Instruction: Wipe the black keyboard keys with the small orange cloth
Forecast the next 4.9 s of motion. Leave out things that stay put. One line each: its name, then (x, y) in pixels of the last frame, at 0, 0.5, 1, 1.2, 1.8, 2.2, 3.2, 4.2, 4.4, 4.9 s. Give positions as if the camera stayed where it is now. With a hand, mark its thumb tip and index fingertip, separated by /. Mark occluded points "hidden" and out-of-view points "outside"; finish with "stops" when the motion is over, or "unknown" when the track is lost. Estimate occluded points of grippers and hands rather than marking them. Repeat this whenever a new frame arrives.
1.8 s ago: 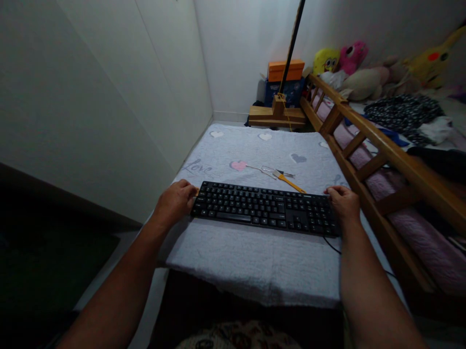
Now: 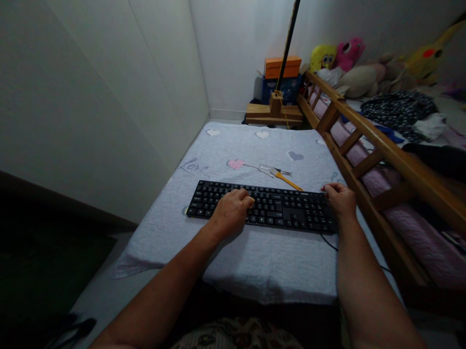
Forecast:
small orange cloth: (250, 203) (231, 201) (214, 198) (221, 199) (249, 203) (230, 200) (197, 197) (194, 194) (195, 193) (245, 203)
left hand: (246, 206)/(252, 208) (226, 203)/(232, 204) (209, 202)/(216, 201) (216, 203)/(223, 202) (243, 207)/(250, 208) (223, 204)/(232, 204) (193, 201)/(199, 199) (190, 199)/(196, 197) (191, 197)/(198, 195) (240, 205)/(246, 206)

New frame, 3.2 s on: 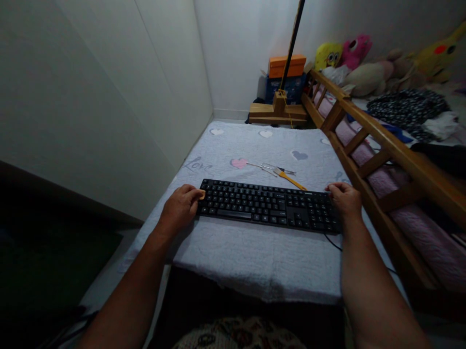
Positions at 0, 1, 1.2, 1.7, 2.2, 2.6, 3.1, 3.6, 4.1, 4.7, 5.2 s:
small orange cloth: (202, 195) (198, 192) (199, 191) (249, 201) (228, 197) (208, 196) (197, 194) (246, 204) (238, 204) (212, 202) (201, 200)
left hand: (197, 199)/(204, 197) (194, 197)/(201, 195) (196, 195)/(202, 193) (243, 204)/(250, 205) (223, 201)/(230, 200) (204, 200)/(211, 198) (194, 198)/(200, 196) (240, 210)/(248, 209) (233, 209)/(241, 209) (209, 206)/(217, 204) (197, 204)/(204, 202)

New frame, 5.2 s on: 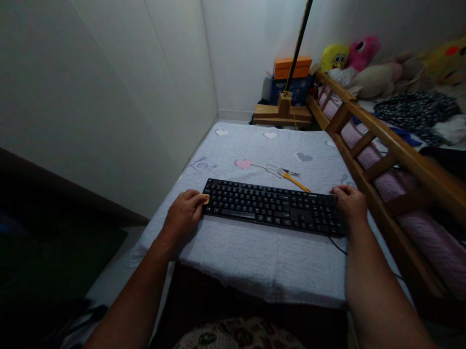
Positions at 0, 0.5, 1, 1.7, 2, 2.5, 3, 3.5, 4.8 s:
small orange cloth: (206, 199) (205, 198) (224, 203) (197, 200) (230, 206) (234, 204) (227, 202) (254, 213) (197, 203)
left hand: (203, 203)/(209, 201) (201, 203)/(207, 200) (219, 208)/(227, 205) (196, 204)/(202, 201) (224, 210)/(232, 207) (229, 210)/(237, 207) (223, 207)/(230, 204) (249, 218)/(257, 217) (193, 208)/(200, 205)

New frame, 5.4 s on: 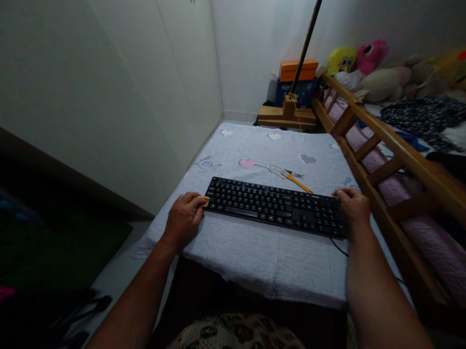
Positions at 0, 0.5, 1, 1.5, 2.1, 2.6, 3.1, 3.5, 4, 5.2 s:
small orange cloth: (205, 202) (222, 205) (209, 197) (219, 198) (208, 194) (234, 195) (213, 191) (222, 190) (247, 203) (208, 195)
left hand: (201, 206)/(208, 203) (216, 211)/(225, 208) (204, 201)/(212, 199) (215, 202)/(222, 200) (204, 197)/(211, 196) (227, 199)/(235, 198) (207, 196)/(214, 195) (215, 195)/(224, 193) (242, 206)/(250, 207) (203, 198)/(210, 196)

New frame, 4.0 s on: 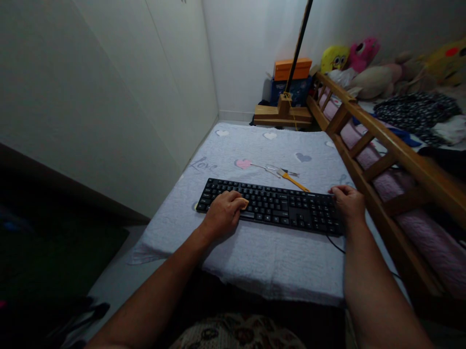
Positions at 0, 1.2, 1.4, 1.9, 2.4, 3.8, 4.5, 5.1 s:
small orange cloth: (244, 204) (204, 197) (200, 197) (218, 193) (241, 198) (201, 193) (255, 194) (242, 193)
left hand: (238, 207)/(246, 208) (199, 200)/(206, 198) (196, 200)/(202, 198) (213, 197)/(221, 195) (236, 202)/(243, 202) (196, 198)/(203, 195) (250, 198)/(257, 199) (237, 197)/(244, 197)

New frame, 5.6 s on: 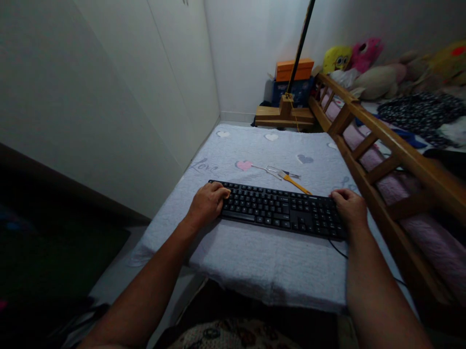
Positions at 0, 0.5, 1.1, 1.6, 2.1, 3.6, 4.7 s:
small orange cloth: (227, 193) (216, 192) (208, 191) (202, 188) (214, 185) (227, 188) (204, 186)
left hand: (221, 198)/(228, 197) (211, 197)/(219, 195) (204, 195)/(211, 193) (198, 194)/(205, 190) (210, 190)/(217, 189) (222, 192)/(229, 191) (200, 192)/(207, 188)

